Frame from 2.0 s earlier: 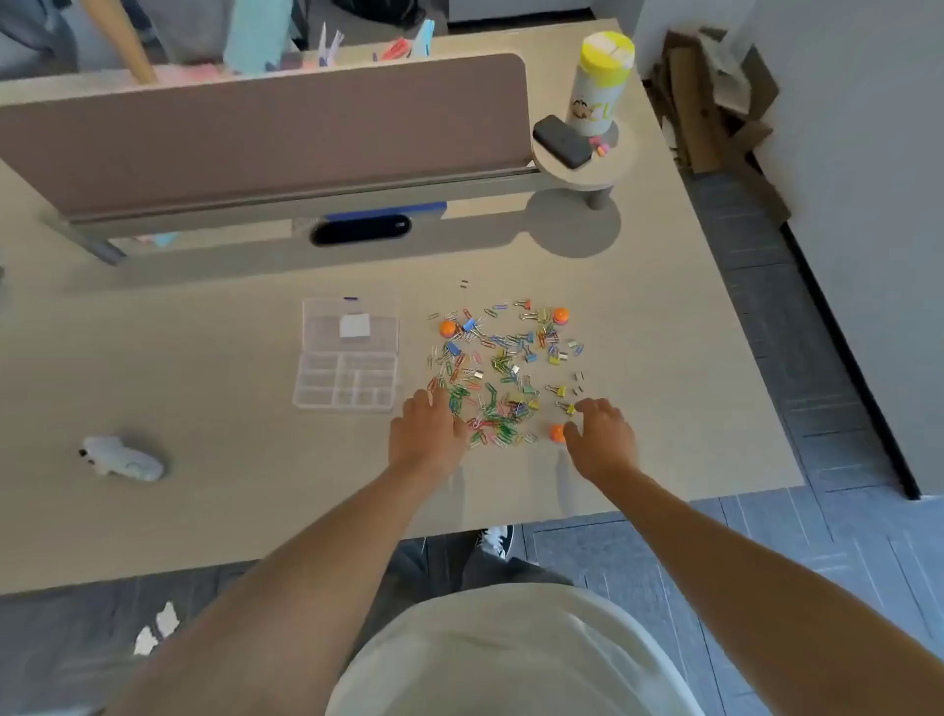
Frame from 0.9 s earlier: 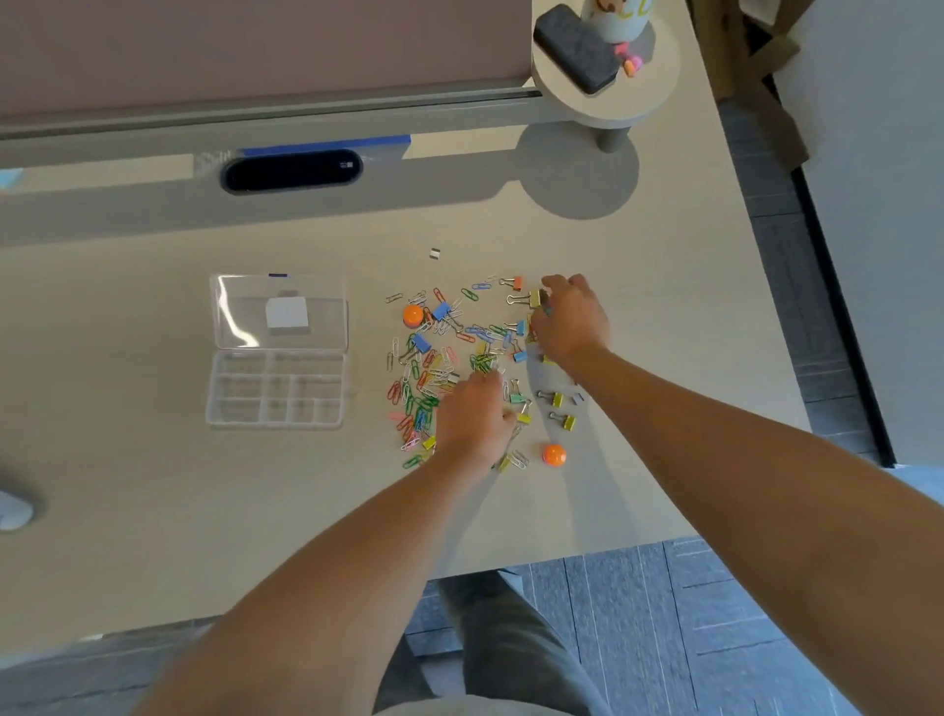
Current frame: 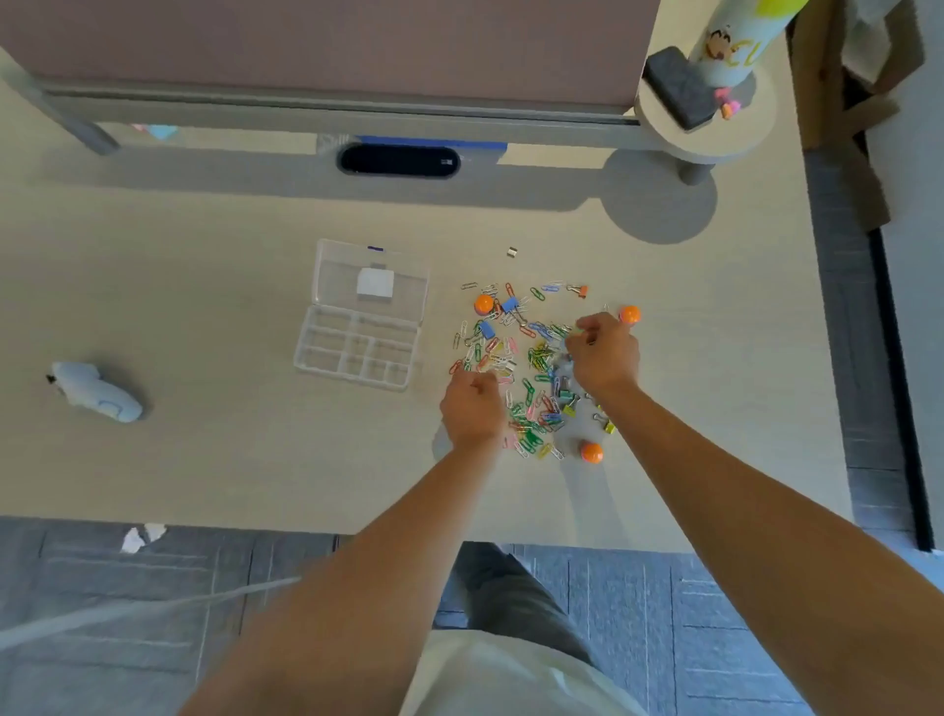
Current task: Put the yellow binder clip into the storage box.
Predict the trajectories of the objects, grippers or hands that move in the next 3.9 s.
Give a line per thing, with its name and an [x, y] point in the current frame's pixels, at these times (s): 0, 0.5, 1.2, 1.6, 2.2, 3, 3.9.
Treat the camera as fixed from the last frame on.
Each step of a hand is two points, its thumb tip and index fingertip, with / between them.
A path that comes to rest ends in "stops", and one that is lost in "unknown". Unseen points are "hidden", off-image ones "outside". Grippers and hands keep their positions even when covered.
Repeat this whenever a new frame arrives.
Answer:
large yellow binder clip: hidden [393, 403] [386, 378] [386, 393] [382, 454] [370, 428] hidden
large yellow binder clip: [575, 332] [458, 374] [396, 338] [389, 361] [412, 418] [413, 414] [407, 423]
left hand: [483, 372]/[489, 384] [368, 410]/[377, 407] [367, 386]/[372, 384] [367, 405]/[373, 403] [361, 474]/[371, 469] [354, 447]/[359, 438] [378, 448]/[380, 436]
right hand: [580, 339]/[576, 327] [461, 377]/[456, 370] [404, 337]/[397, 333] [398, 359]/[391, 353] [407, 414]/[408, 414] [416, 413]/[411, 411] [415, 427]/[409, 425]

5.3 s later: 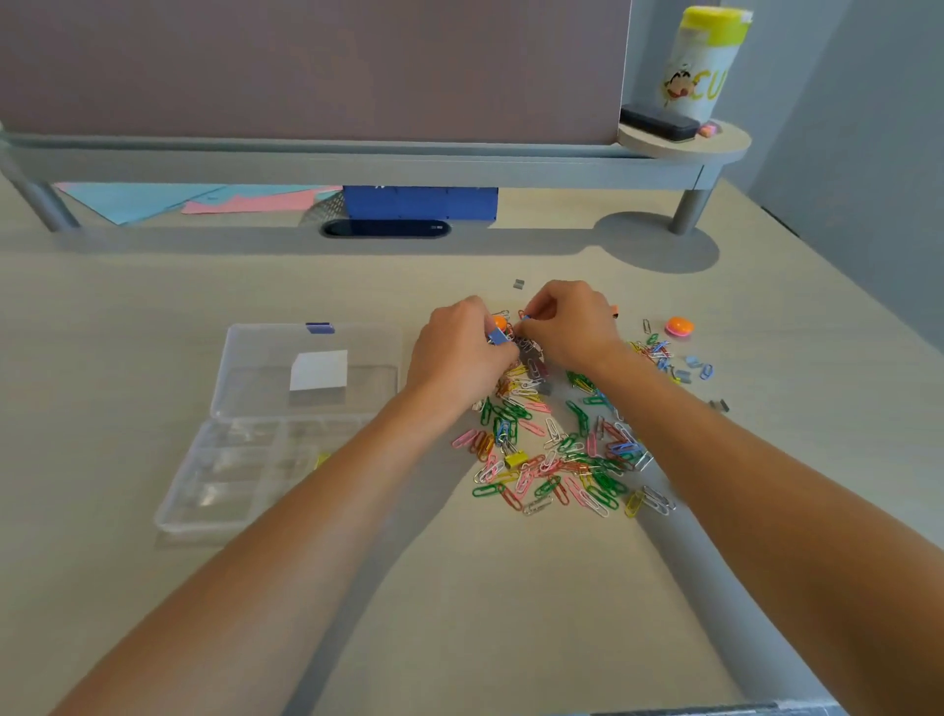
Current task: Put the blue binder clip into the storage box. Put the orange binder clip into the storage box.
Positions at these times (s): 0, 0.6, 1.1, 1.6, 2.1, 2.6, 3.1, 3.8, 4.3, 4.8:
large blue binder clip: [497, 337] [419, 380] [309, 397] [284, 397] hidden hidden hidden [311, 463] [308, 468] [305, 473]
large blue binder clip: [524, 325] [461, 377] [384, 440] [362, 462] [369, 468] [377, 469] [370, 465] [362, 470] hidden hidden
left hand: [508, 345]/[493, 334] [389, 379]/[401, 374] [263, 408]/[312, 383] [273, 435]/[302, 385] [274, 420]/[284, 394] [299, 444]/[310, 435] [315, 443]/[326, 442] [300, 497]/[319, 471] [384, 437]/[391, 415] [512, 329]/[483, 326]
right hand: [517, 326]/[528, 320] [494, 371]/[488, 363] [388, 442]/[394, 430] [363, 447]/[360, 445] [364, 448]/[364, 444] [375, 447]/[377, 445] [392, 433]/[391, 438] [365, 456]/[377, 444] [456, 418]/[455, 422] [619, 350]/[622, 343]

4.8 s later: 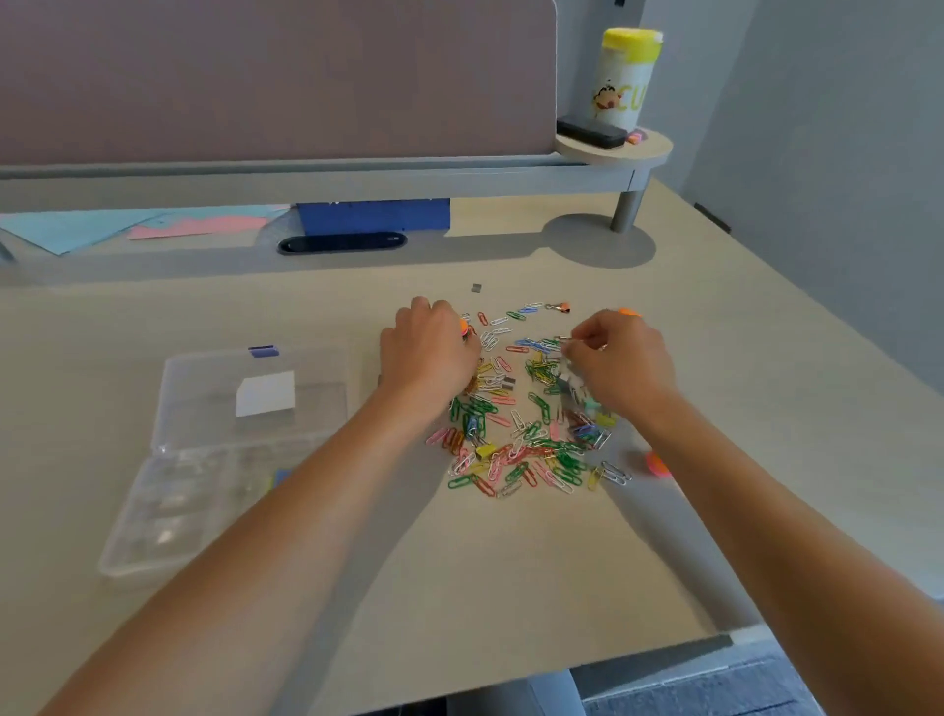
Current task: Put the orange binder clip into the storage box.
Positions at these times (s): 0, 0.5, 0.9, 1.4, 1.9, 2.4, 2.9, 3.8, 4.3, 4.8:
round orange magnet: [463, 326] [458, 325] [507, 316] [675, 463] hidden hidden hidden hidden hidden [259, 456]
round orange magnet: [628, 312] [625, 313] [634, 319] [718, 389] [721, 408] [577, 391] [320, 433] [326, 450] stops
round orange magnet: [656, 464] [656, 464] [656, 464] [675, 505] [671, 483] [507, 432] [253, 441] [301, 449] [293, 454] [289, 449]
left hand: [472, 330]/[445, 329] [459, 324]/[444, 334] [523, 316]/[507, 318] [707, 527]/[689, 490] [696, 507]/[688, 472] [514, 461]/[517, 416] [244, 464]/[247, 435] [293, 450]/[287, 415] [253, 468]/[277, 452] [234, 482]/[244, 474]
right hand: [571, 341]/[573, 335] [620, 316]/[634, 316] [629, 318]/[637, 322] [717, 391]/[718, 393] [717, 409]/[718, 411] [571, 400]/[573, 394] [316, 449]/[316, 432] [339, 438]/[315, 433] [333, 439]/[311, 431] [347, 471]/[339, 448]

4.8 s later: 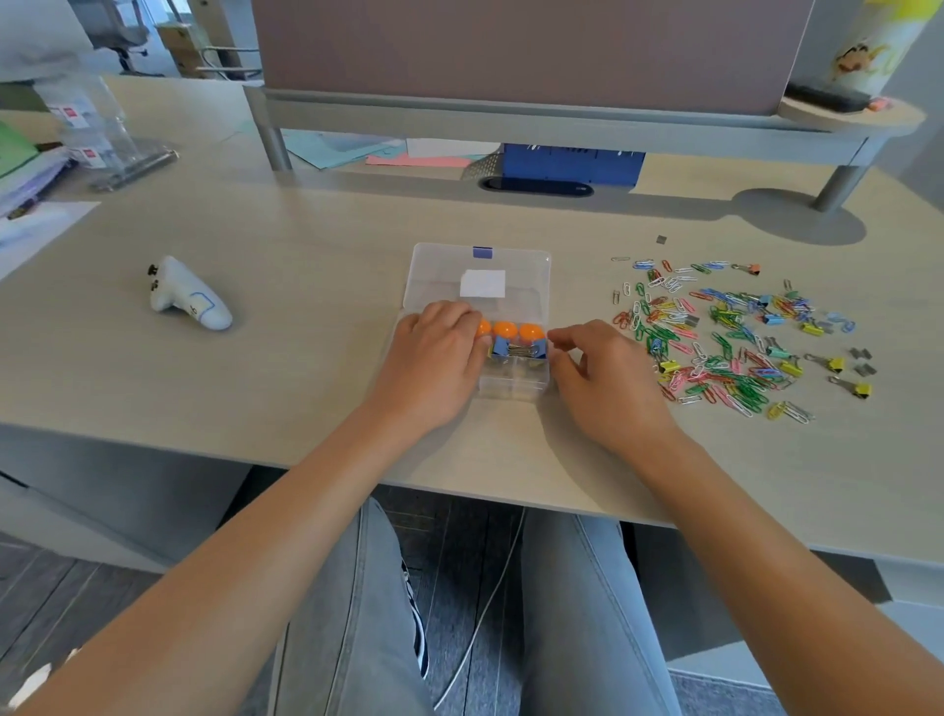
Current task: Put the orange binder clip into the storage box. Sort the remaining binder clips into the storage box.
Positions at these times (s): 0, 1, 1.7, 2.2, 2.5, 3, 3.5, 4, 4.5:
small yellow binder clip: [861, 390] [861, 390] [861, 390] [861, 390] [861, 390] [861, 390] [917, 384] outside hidden
small yellow binder clip: [668, 366] hidden hidden [705, 300] [746, 324] hidden hidden hidden hidden
left hand: [480, 332]/[471, 337] [687, 358]/[677, 350] [698, 347]/[701, 348] [700, 304]/[728, 301] [750, 321]/[773, 322] [814, 351]/[782, 347] [841, 312]/[831, 328] [826, 331]/[848, 335] [845, 351]/[833, 342]
right hand: [560, 346]/[551, 331] [789, 381]/[781, 376] [801, 347]/[808, 343] [798, 331]/[795, 337] [923, 342]/[877, 332] [900, 364]/[896, 373] [886, 361]/[891, 382] outside/[936, 341] [877, 319]/[869, 320]

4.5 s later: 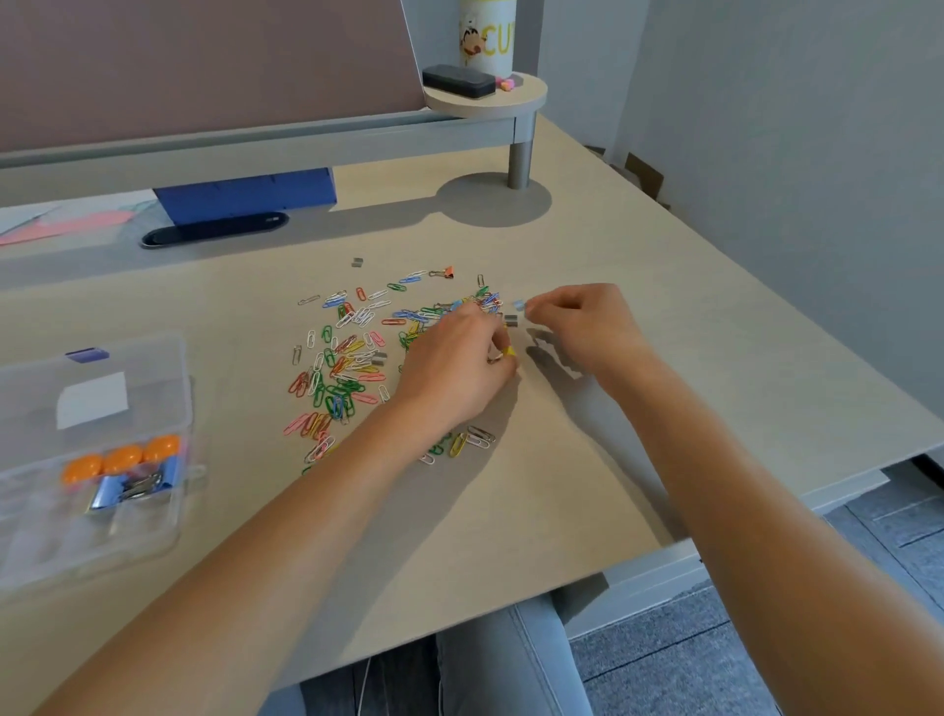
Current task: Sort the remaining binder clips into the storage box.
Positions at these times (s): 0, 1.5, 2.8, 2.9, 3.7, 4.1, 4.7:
small light blue binder clip: hidden [460, 325] hidden hidden hidden [328, 341] hidden
left hand: [514, 350]/[505, 343] [448, 318]/[468, 300] [408, 273]/[434, 274] [409, 267]/[434, 272] [454, 291]/[451, 289] [327, 341]/[337, 345] [257, 467]/[278, 476]
right hand: [533, 308]/[528, 311] [499, 320]/[498, 312] [471, 225]/[471, 241] [453, 247]/[460, 255] [516, 251]/[514, 253] [471, 368]/[453, 357] [361, 453]/[374, 499]

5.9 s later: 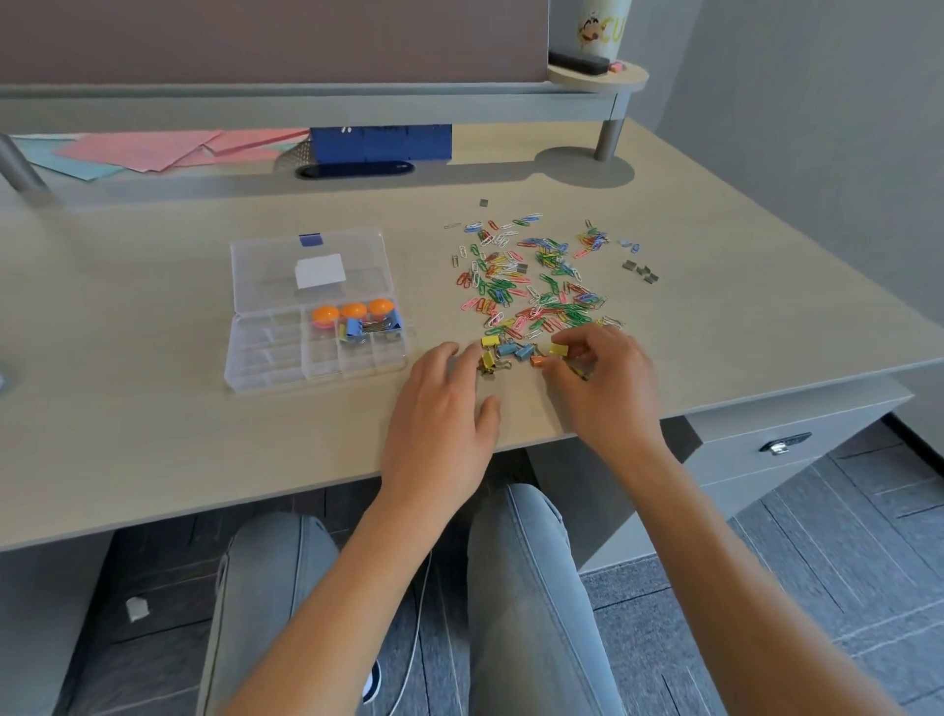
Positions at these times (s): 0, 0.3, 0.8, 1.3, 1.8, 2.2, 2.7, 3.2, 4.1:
left hand: [494, 394]/[476, 342] [445, 393]/[426, 352] [405, 401]/[365, 350] [409, 401]/[365, 352] [405, 402]/[363, 355] [406, 400]/[362, 353] [422, 407]/[382, 345] [494, 365]/[478, 344] [399, 386]/[394, 358]
right hand: [548, 353]/[556, 337] [518, 311]/[516, 301] [391, 323]/[391, 319] [390, 334]/[391, 334] [406, 334]/[399, 330] [408, 333]/[397, 331] [493, 320]/[480, 321] [527, 353]/[522, 334] [450, 325]/[450, 319]

